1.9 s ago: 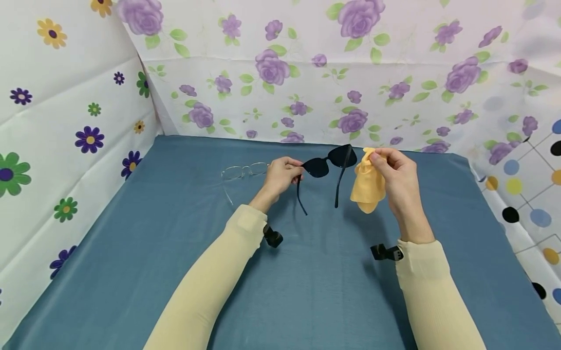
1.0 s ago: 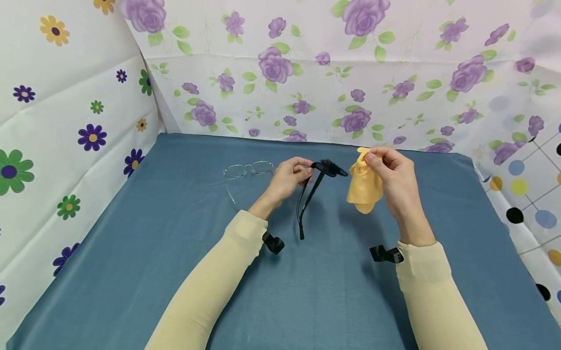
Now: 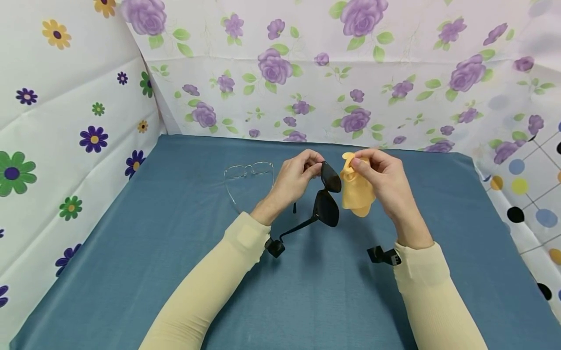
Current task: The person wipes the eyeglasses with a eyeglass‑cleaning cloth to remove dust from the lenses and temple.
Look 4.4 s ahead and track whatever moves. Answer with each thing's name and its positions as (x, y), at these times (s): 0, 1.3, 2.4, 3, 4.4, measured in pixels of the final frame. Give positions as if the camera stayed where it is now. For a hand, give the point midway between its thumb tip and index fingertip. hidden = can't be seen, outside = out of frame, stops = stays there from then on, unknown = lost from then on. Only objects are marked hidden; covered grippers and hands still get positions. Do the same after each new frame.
black sunglasses: (327, 193) (322, 200) (312, 198) (316, 201) (323, 201)
yellow cleaning cloth: (357, 187) (337, 171) (336, 183) (337, 189) (334, 189)
right hand: (345, 160) (324, 173) (325, 182) stops

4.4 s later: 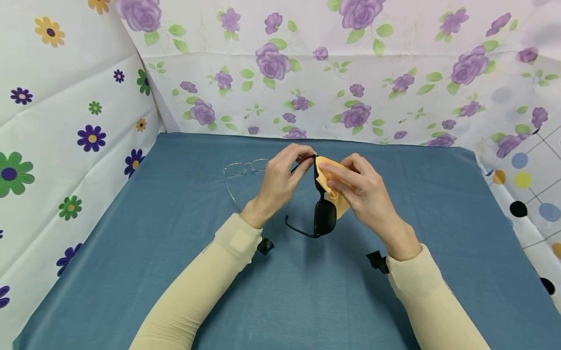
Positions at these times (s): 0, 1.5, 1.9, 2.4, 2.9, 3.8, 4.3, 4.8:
black sunglasses: (323, 198) (322, 199) (323, 198) (318, 196) (322, 198) (315, 189) (319, 202) (316, 200)
left hand: (310, 159) (309, 159) (308, 159) (304, 158) (306, 159) (295, 153) (306, 163) (303, 162)
right hand: (322, 176) (319, 179) (323, 173) (323, 174) (317, 181) (329, 175) (330, 173) (334, 171)

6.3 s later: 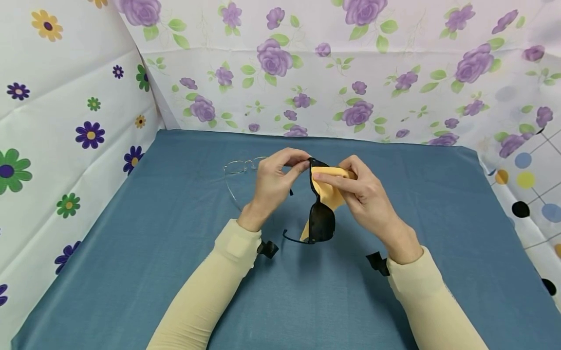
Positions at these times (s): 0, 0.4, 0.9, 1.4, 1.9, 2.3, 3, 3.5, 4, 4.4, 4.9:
black sunglasses: (319, 200) (321, 206) (319, 204) (319, 200) (312, 192) (309, 190) (314, 198) (307, 190) (311, 197) (317, 200) (309, 192)
left hand: (306, 162) (311, 167) (309, 165) (306, 162) (295, 153) (293, 153) (301, 159) (293, 153) (300, 158) (304, 160) (294, 153)

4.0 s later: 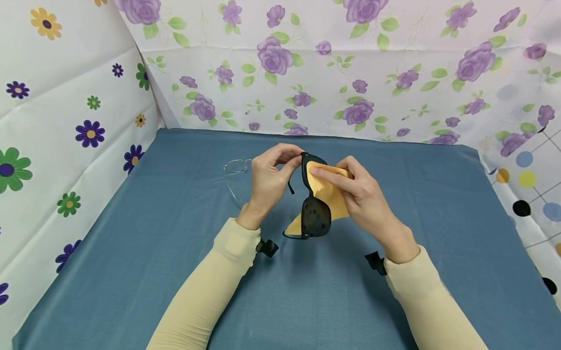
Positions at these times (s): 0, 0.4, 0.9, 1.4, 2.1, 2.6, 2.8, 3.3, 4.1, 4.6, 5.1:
black sunglasses: (311, 196) (317, 199) (310, 191) (309, 186) (318, 203) (308, 194) (305, 190) (306, 192) (303, 188) (302, 188) (305, 193)
left hand: (301, 156) (304, 159) (295, 152) (294, 151) (309, 164) (298, 154) (295, 152) (297, 154) (290, 150) (290, 150) (296, 154)
right hand: (320, 174) (323, 169) (327, 169) (319, 178) (326, 171) (331, 169) (329, 169) (314, 180) (318, 181) (327, 174) (331, 170)

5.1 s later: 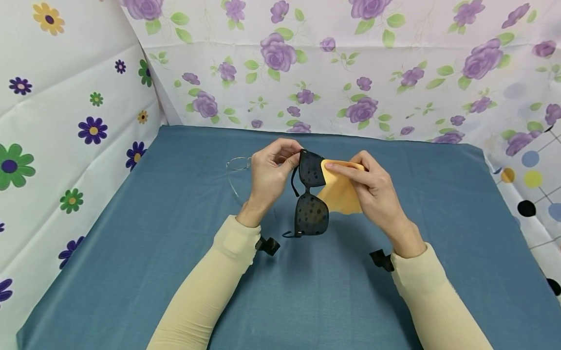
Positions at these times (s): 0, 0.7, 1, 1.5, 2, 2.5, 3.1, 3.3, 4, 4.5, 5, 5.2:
black sunglasses: (309, 192) (320, 204) (320, 202) (314, 196) (310, 189) (311, 192) (314, 192) (314, 192) (315, 188) (317, 176) stops
yellow cleaning cloth: (341, 188) (339, 191) (337, 191) (333, 195) (337, 193) (342, 188) (348, 179) (349, 178) (358, 184) (352, 182) stops
left hand: (299, 152) (313, 164) (313, 164) (305, 157) (297, 151) (300, 153) (301, 154) (302, 154) (299, 152) (292, 145) stops
right hand: (334, 169) (331, 169) (327, 173) (320, 182) (326, 179) (333, 170) (345, 161) (349, 160) (362, 159) (362, 150) (353, 164) (356, 161)

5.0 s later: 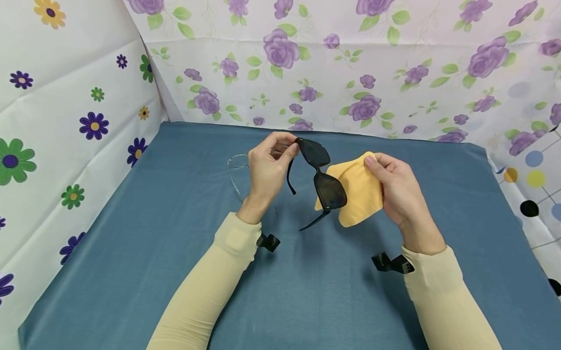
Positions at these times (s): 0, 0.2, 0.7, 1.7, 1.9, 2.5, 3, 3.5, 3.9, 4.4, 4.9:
black sunglasses: (320, 172) (321, 171) (325, 165) (305, 164) (306, 162) (310, 166) (306, 165) (304, 162) (307, 166) (315, 159) (314, 158)
yellow cleaning cloth: (357, 188) (355, 185) (345, 182) (324, 189) (323, 188) (323, 195) (319, 194) (319, 195) (318, 193) (331, 189) (334, 192)
left hand: (295, 143) (296, 143) (295, 141) (286, 138) (285, 137) (289, 140) (284, 136) stops
right hand: (356, 163) (360, 159) (345, 172) (334, 190) (328, 188) (314, 194) (312, 196) (312, 194) (313, 195) (329, 179) (330, 182)

